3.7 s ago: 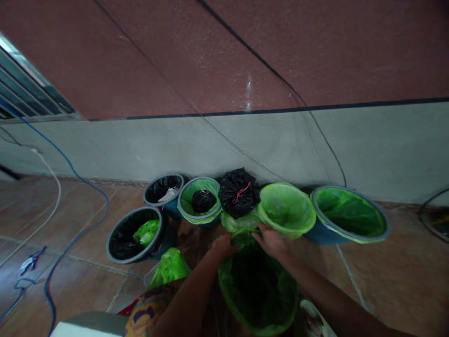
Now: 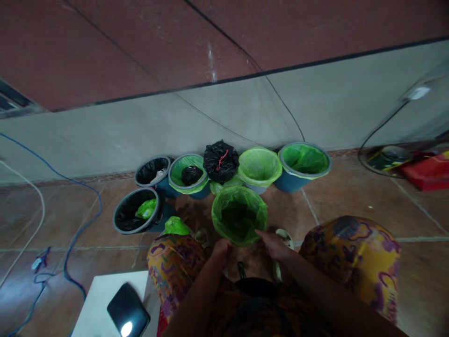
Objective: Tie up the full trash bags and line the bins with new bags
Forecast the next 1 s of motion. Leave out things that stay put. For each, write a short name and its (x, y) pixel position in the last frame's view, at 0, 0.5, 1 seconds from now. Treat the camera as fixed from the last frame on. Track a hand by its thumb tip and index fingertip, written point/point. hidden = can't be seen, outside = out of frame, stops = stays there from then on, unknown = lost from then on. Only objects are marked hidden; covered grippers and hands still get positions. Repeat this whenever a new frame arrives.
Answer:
right hand: (255, 231)/(252, 237) (255, 243)/(248, 239) (255, 239)/(247, 238)

